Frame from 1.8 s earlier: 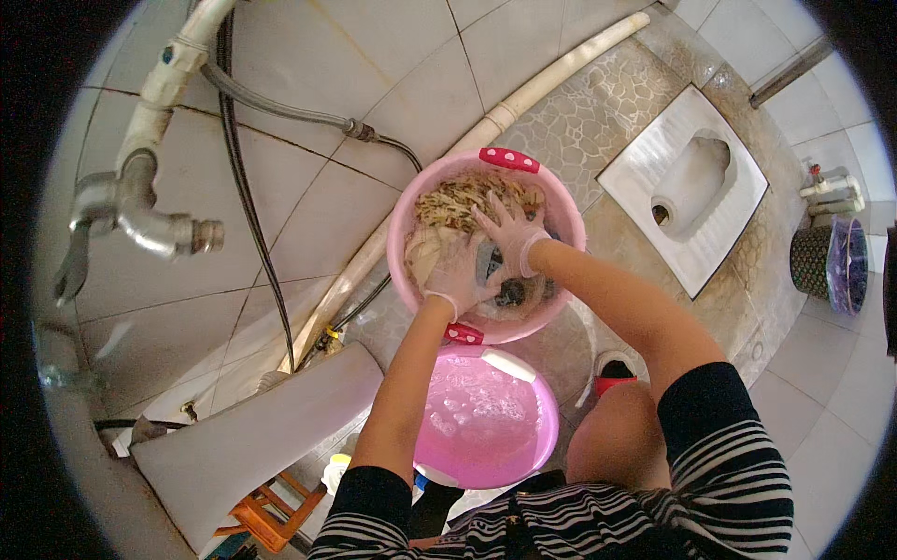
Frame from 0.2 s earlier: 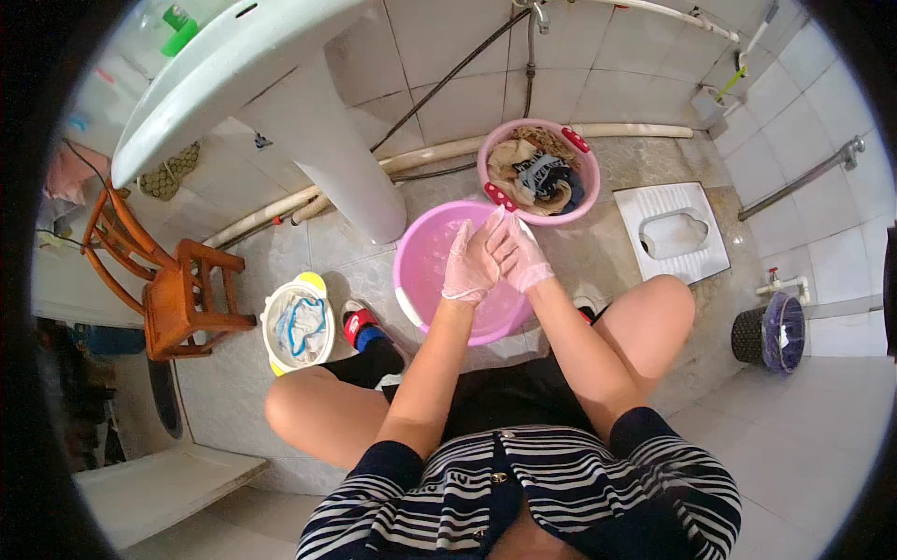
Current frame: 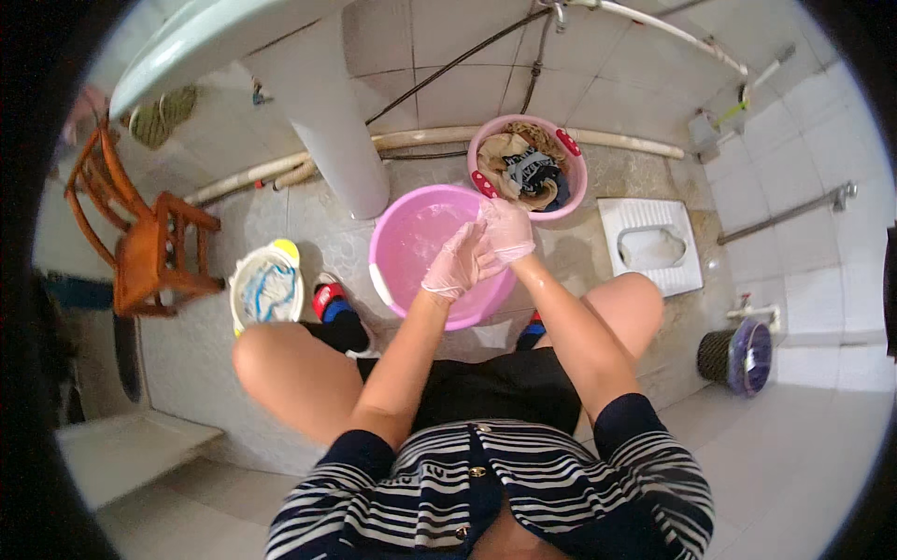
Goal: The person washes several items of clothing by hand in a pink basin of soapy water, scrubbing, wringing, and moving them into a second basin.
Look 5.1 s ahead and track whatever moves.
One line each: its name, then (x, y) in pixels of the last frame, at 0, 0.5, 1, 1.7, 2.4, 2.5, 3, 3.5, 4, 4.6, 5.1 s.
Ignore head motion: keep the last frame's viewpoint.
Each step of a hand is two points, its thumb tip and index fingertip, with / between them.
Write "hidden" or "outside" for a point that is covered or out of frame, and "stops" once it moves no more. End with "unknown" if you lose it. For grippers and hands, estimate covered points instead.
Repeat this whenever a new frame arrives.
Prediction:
translucent pink glove: (455, 260) (468, 206) (490, 200) (492, 208) (488, 223) (487, 223) (489, 225) (428, 217) (472, 199) (466, 214) (457, 208)
left hand: (463, 224)/(488, 218) (422, 242)/(434, 236) (432, 261)/(437, 263) (439, 265)/(443, 266) (445, 253)/(458, 253) (450, 253)/(459, 250) (448, 248)/(458, 246) (444, 221)/(447, 210) (462, 207)/(475, 183) (455, 195)/(466, 206) (446, 212)/(450, 220)
right hand: (487, 200)/(486, 209) (493, 145)/(488, 148) (502, 144)/(507, 154) (499, 158)/(498, 166) (496, 165)/(493, 177) (496, 163)/(493, 177) (500, 166)/(489, 182) (495, 197)/(495, 195) (486, 191)/(469, 200) (458, 217)/(459, 218) (467, 211)/(461, 217)

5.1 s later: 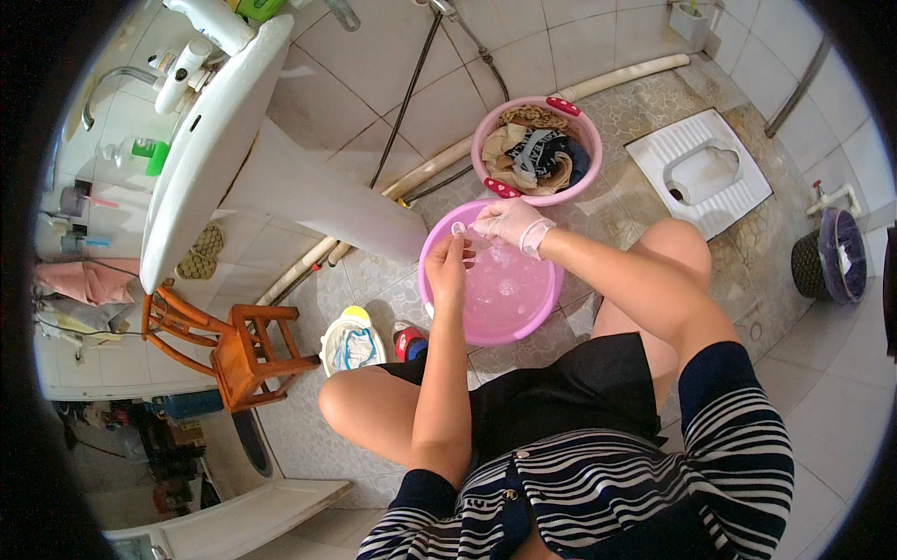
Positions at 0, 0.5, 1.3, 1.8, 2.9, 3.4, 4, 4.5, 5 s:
translucent pink glove: (468, 228) (481, 233) (470, 253) (459, 259) (455, 270) (467, 274) (455, 266) (449, 268) (465, 268)
left hand: (460, 236)/(469, 240) (464, 246)/(459, 250) (454, 258)/(455, 280) (446, 247)/(458, 238) (488, 244)/(474, 237) (491, 266)/(500, 241) (427, 245)/(442, 239) (411, 241)/(440, 221) (490, 254)/(474, 225)
right hand: (477, 227)/(475, 234) (478, 224)/(475, 228) (472, 260)/(469, 259) (464, 272)/(467, 274) (479, 218)/(483, 236) (493, 200)/(500, 211) (470, 293)/(470, 287) (468, 331)/(476, 335) (488, 305)/(487, 293)

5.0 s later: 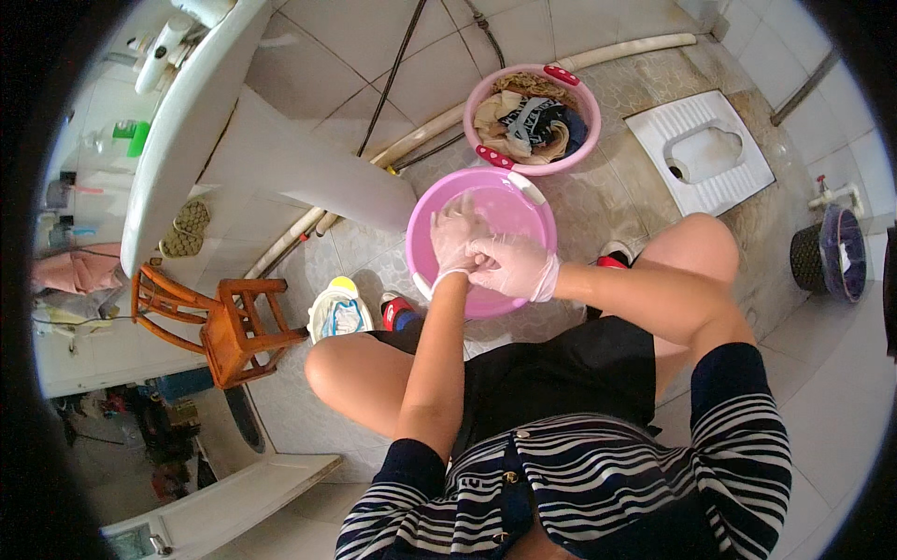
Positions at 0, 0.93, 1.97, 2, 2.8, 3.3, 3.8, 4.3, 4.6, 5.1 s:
bright pink basin with white handles: (484, 241) (480, 241) (452, 229) (452, 230) (451, 227) (456, 229) stops
left hand: (481, 222)/(465, 192) (445, 292)/(452, 300) (416, 268)/(413, 268) (417, 268)/(413, 269) (417, 264)/(402, 262) (410, 255)/(400, 244) (399, 238)/(393, 232) (402, 234)/(392, 225) (401, 230)/(392, 221) (403, 227)/(395, 215)
right hand: (477, 276)/(477, 263) (542, 246)/(547, 245) (498, 223)/(507, 225) (498, 223)/(506, 226) (508, 210)/(517, 213) (510, 242)/(510, 248) (501, 240)/(500, 246) (505, 239)/(502, 246) (505, 237)/(503, 243) (503, 248)/(501, 256)

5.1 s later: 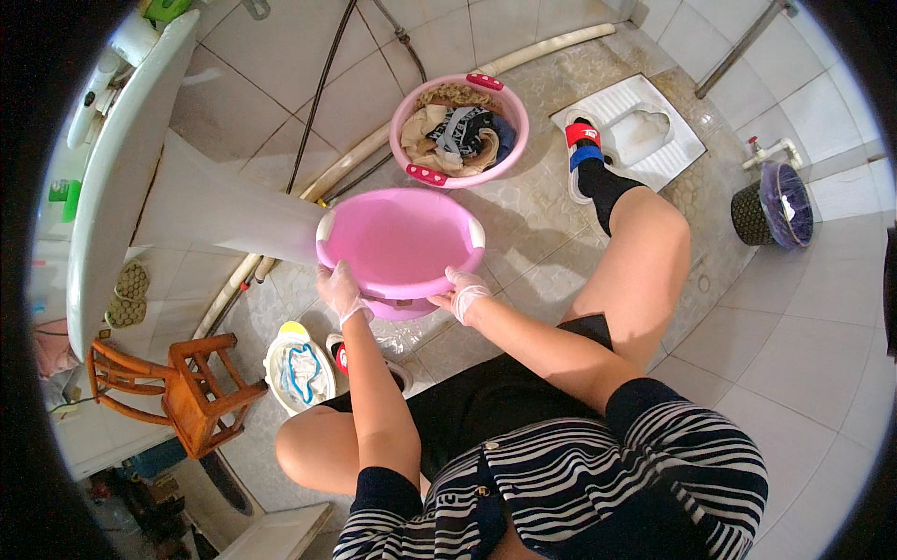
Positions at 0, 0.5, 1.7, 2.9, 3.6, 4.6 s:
bright pink basin with white handles: (401, 249) (408, 246) (427, 270) (450, 270) (424, 288) (418, 284)
left hand: (343, 261)/(332, 250) (344, 252)/(333, 233) (435, 240)/(426, 212) (459, 260)/(445, 242) (460, 286)/(448, 261) (432, 299)/(411, 272)
right hand: (446, 266)/(446, 273) (437, 291)/(435, 297) (416, 347)/(410, 351) (773, 231)/(772, 233) (702, 261)/(710, 256) (576, 299)/(579, 268)

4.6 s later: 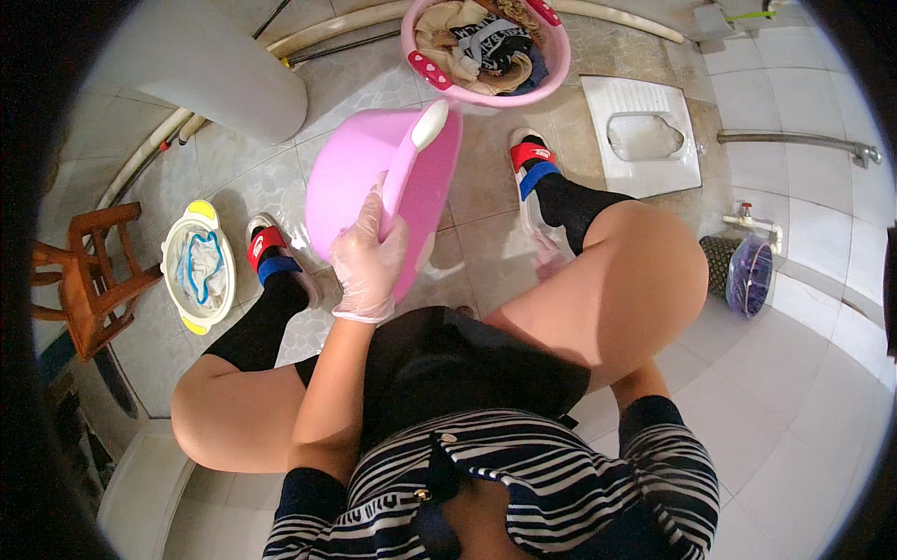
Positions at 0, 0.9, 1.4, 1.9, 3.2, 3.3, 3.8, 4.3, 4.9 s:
bright pink basin with white handles: (381, 196) (375, 202) (393, 215) (417, 141) (700, 44) (722, 69) (636, 66) (562, 49) (501, 29)
light pink basin with red handles: (485, 45) (485, 45) (485, 45) (485, 45) (485, 45) (485, 45) (488, 42) (432, 98) (385, 166)
left hand: (393, 221)/(379, 177) (384, 207)/(366, 178) (385, 252)/(365, 220) (383, 319)/(439, 306) (366, 97)/(368, 100) (387, 92)/(383, 97) (431, 78)/(425, 87) (371, 157)/(366, 161) (342, 224)/(338, 232)
right hand: (525, 261)/(540, 231) (636, 270)/(643, 270) (729, 180)/(723, 169) (603, 60)/(550, 67) (716, 103)/(705, 106) (719, 108)/(706, 110) (641, 100)/(637, 106) (577, 89)/(575, 92) (459, 105)/(466, 104)

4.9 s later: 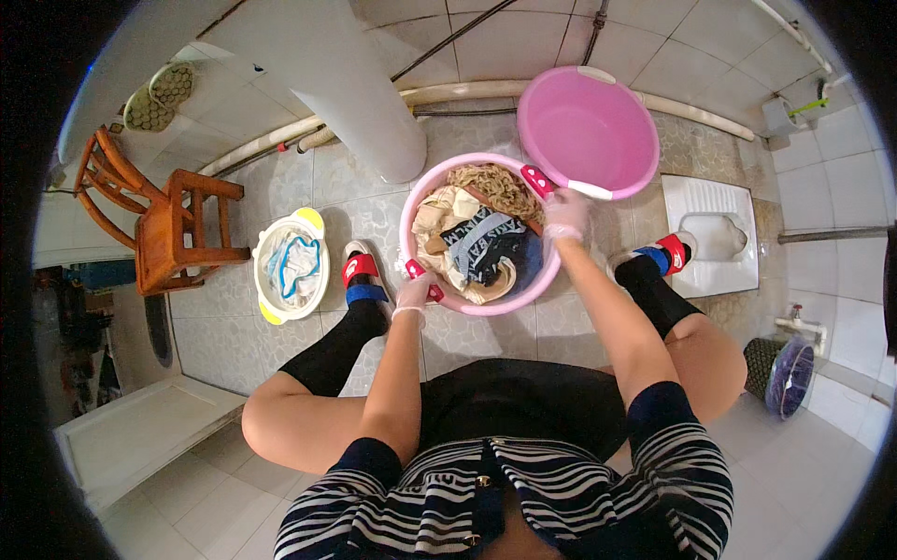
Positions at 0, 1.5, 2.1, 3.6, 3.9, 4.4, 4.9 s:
tan leopard-print garment: (495, 189) (489, 204) (480, 210) (462, 250) (455, 244) (481, 217) (508, 170)
left hand: (432, 275)/(427, 282) (471, 293)/(473, 237) (455, 224)/(447, 180) (494, 258)/(492, 203) (489, 251)/(480, 205) (449, 237)/(448, 226) (452, 147)/(455, 133)
right hand: (547, 195)/(553, 195) (474, 213)/(477, 182) (440, 218)/(449, 209) (483, 241)/(494, 211) (486, 227)/(496, 211) (496, 260)/(513, 239) (540, 171)/(529, 162)

